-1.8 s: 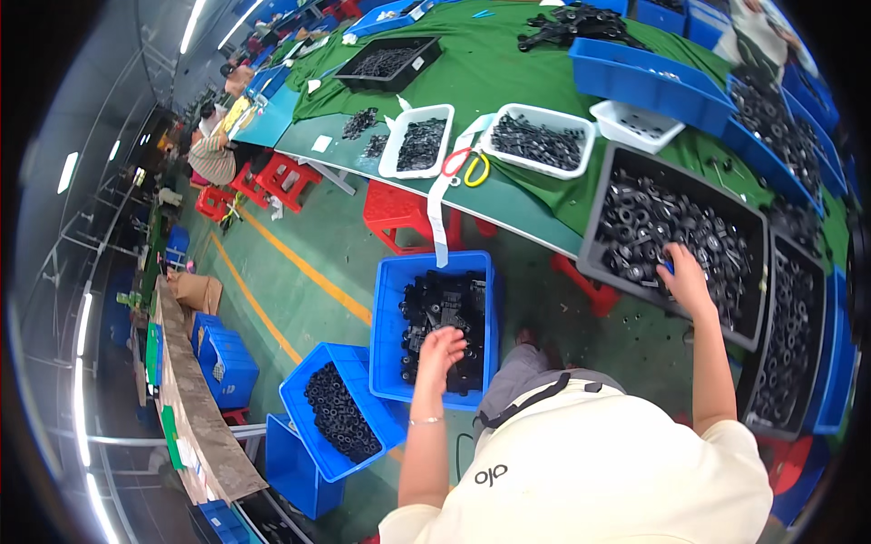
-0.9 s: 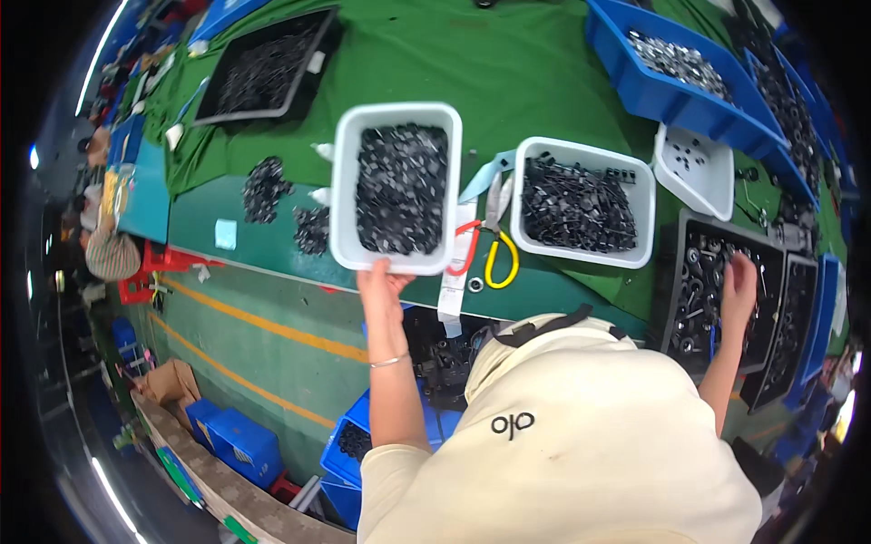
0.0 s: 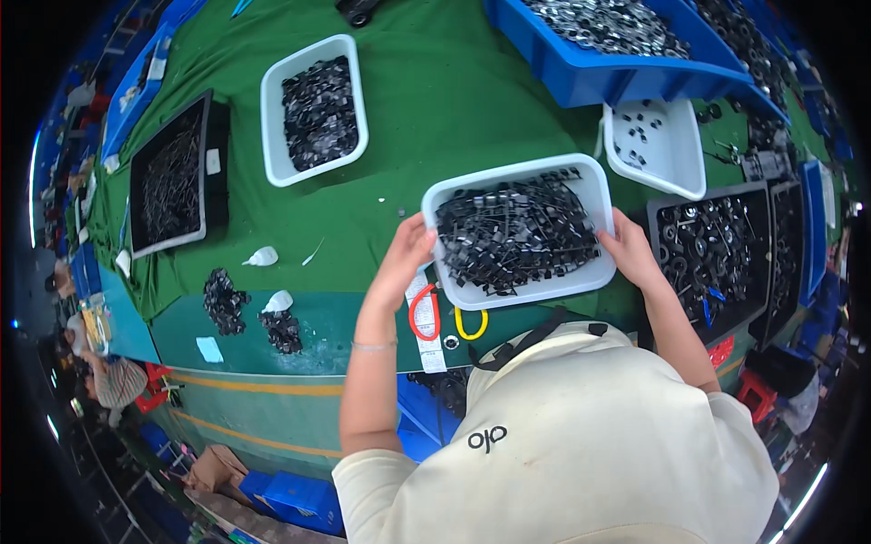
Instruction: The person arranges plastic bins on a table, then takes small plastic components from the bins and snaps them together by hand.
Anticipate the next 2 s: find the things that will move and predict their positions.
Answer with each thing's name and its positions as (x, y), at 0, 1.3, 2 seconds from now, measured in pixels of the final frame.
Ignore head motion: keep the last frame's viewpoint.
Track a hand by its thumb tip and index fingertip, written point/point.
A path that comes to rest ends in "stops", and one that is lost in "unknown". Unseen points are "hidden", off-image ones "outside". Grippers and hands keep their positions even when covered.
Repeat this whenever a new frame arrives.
white bin of black plastic sprues: (519, 231) (422, 189) (383, 249)
nearly empty white bin: (655, 144) (646, 166) (551, 217)
left hand: (427, 230)/(424, 218) (373, 243)/(364, 223) (341, 303)/(344, 287)
right hand: (596, 234)/(596, 219) (651, 212)/(654, 205) (525, 294)/(525, 278)

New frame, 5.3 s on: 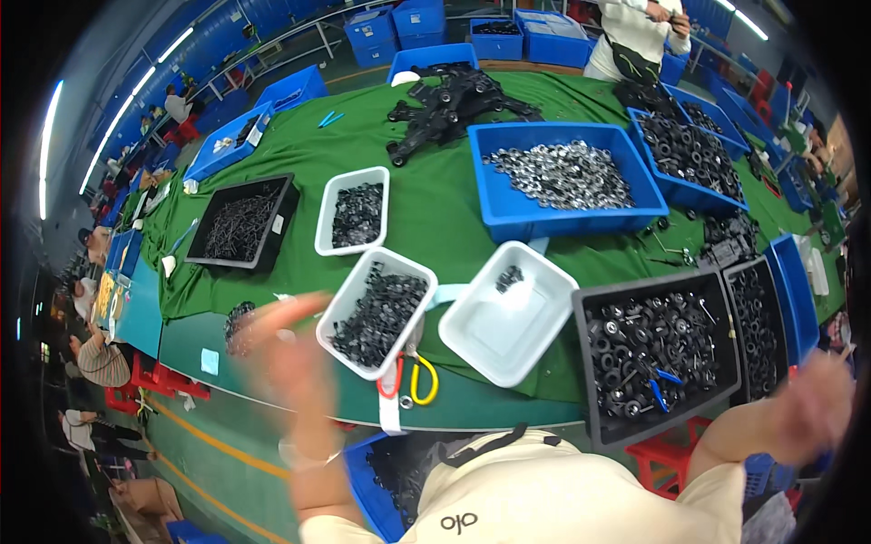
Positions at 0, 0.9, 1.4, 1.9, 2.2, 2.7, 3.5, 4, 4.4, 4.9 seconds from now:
black plastic sprue with small parts: hidden hidden hidden hidden hidden (348, 275) hidden hidden hidden (511, 351)
left hand: (322, 335)/(325, 323) (357, 288)/(356, 283) (383, 304)/(381, 297) (384, 280)/(386, 273) (360, 286)/(359, 277) (355, 287)/(352, 278) (512, 405)/(511, 397) (501, 393)/(496, 389) (441, 356)/(441, 358) (512, 352)/(510, 355)
right hand: (767, 377)/(767, 364) (525, 372)/(523, 369) (514, 373)/(511, 367) (510, 381)/(507, 375) (503, 387)/(501, 379) (498, 389)/(496, 379) (508, 413)/(507, 407) (533, 425)/(523, 424) (570, 454)/(557, 466) (533, 360)/(532, 357)

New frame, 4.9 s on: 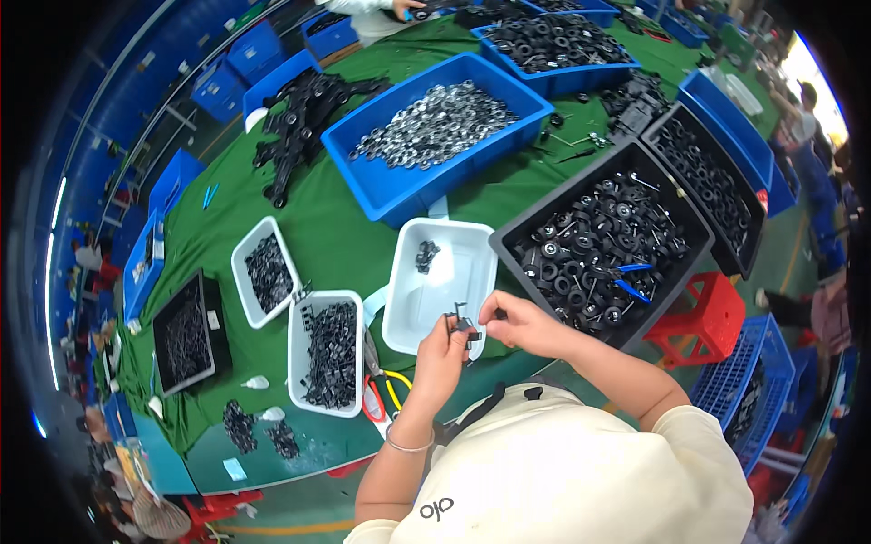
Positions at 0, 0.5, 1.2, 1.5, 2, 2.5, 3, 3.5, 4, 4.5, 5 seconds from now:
black plastic sprue with small parts: (463, 326) (395, 372) (440, 351) (393, 349) (398, 356) (414, 355) (411, 360) (424, 335) (464, 347) (456, 336) (449, 324)
left hand: (464, 327)/(465, 329) (386, 356)/(392, 355) (431, 338)/(436, 345) (386, 334)/(392, 340) (395, 343)/(402, 348) (414, 346)/(421, 350) (413, 352)/(419, 355) (423, 331)/(428, 331) (468, 344)/(471, 346) (373, 345)/(381, 353) (446, 323)/(457, 327)
right hand: (486, 327)/(487, 322) (489, 316)/(493, 326) (456, 377)/(469, 379) (451, 288)/(456, 284) (435, 267)/(435, 264) (427, 275)/(429, 268) (426, 277)/(429, 271) (504, 332)/(504, 321) (472, 360)/(477, 370) (467, 392)/(474, 397) (454, 348)/(459, 367)

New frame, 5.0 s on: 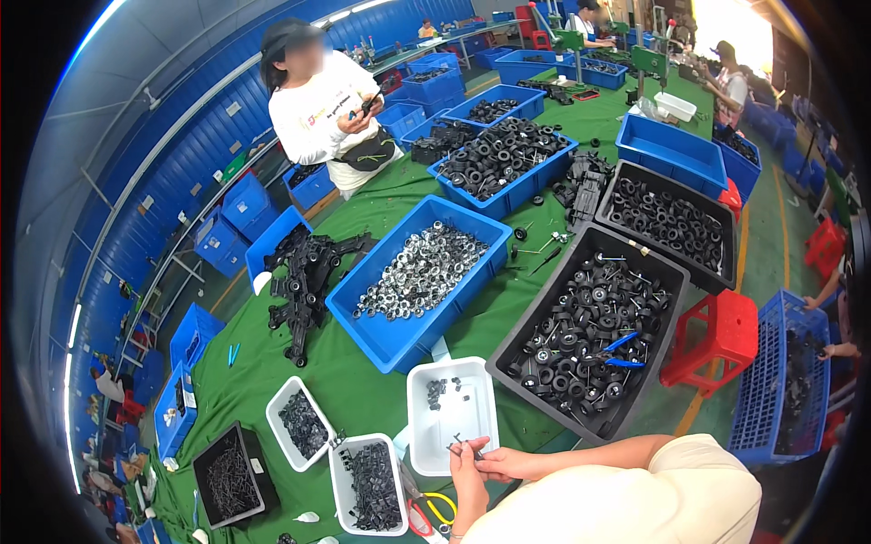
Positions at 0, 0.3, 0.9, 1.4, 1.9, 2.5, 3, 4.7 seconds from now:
black plastic sprue with small parts: (467, 447) (456, 454) (429, 416) (451, 418) (457, 428) hidden hidden hidden
left hand: (464, 447)/(475, 448) (431, 449)/(443, 454) (426, 413)/(435, 411) (448, 417)/(462, 417) (443, 441)/(460, 444) (356, 443)/(357, 439) (350, 454)/(339, 452) (478, 478)/(479, 474)
right hand: (476, 465)/(485, 479) (477, 491)/(486, 496) (456, 414)/(456, 420) (467, 447)/(469, 444) (471, 427)/(483, 442) (479, 457)/(486, 464) (490, 452)/(487, 458) (499, 495)/(501, 492)

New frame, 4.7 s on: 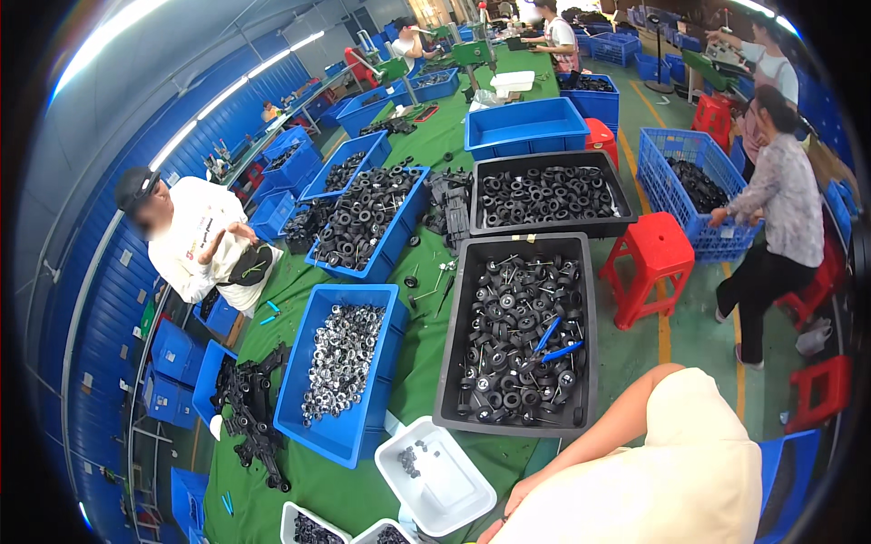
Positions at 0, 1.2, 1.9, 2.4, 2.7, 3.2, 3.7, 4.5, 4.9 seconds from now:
black plastic sprue with small parts: hidden (464, 489) (478, 498) (459, 505) (476, 498) (466, 498) (456, 497) (396, 497) (416, 507)
left hand: (487, 514)/(488, 509) (460, 504)/(472, 513) (486, 493)/(505, 506) (463, 508)/(482, 514) (485, 494)/(495, 497) (440, 530)/(451, 530) (464, 501)/(473, 503) (389, 497)/(397, 490) (413, 502)/(417, 494)
right hand: (513, 520)/(516, 515) (485, 456)/(489, 466) (478, 486)/(497, 492) (499, 477)/(501, 484) (498, 498)/(499, 503) (505, 496)/(522, 495) (484, 508)/(489, 513) (453, 478)/(450, 485) (452, 483)/(458, 487)

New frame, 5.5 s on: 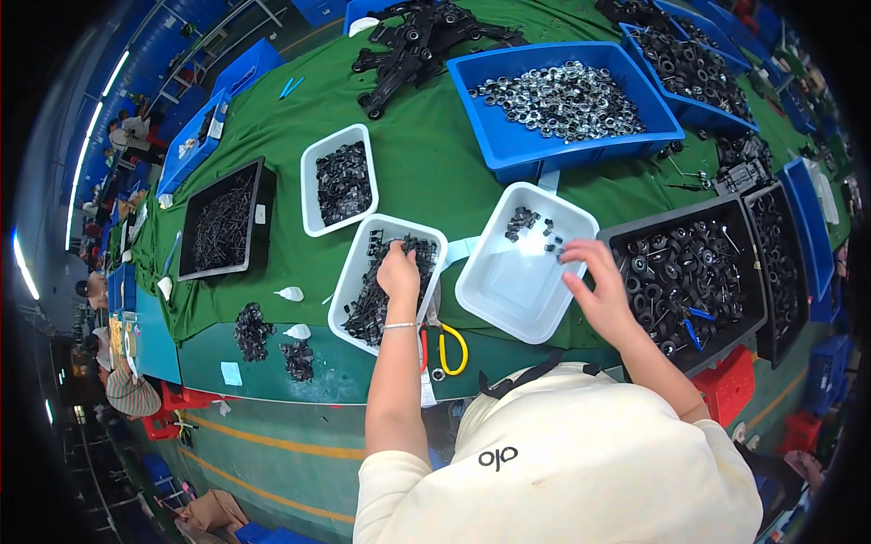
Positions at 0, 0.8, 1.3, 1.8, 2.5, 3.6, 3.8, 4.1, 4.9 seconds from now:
black plastic sprue with small parts: hidden (523, 339) (517, 342) (521, 327) (526, 304) (541, 298) (543, 294) (506, 287) hidden
left hand: (408, 254)/(398, 251) (523, 351)/(517, 347) (508, 315)/(511, 307) (479, 324)/(484, 320) (528, 305)/(525, 310) (548, 299)/(546, 307) (543, 294)/(540, 302) (479, 267)/(480, 275) (469, 268)/(472, 270)
right hand: (568, 280)/(570, 264) (532, 349)/(530, 351) (521, 347)/(525, 348) (593, 373)/(599, 385) (524, 336)/(515, 330) (544, 329)/(534, 329) (546, 331)/(540, 344) (552, 343)/(551, 360) (587, 317)/(577, 335)

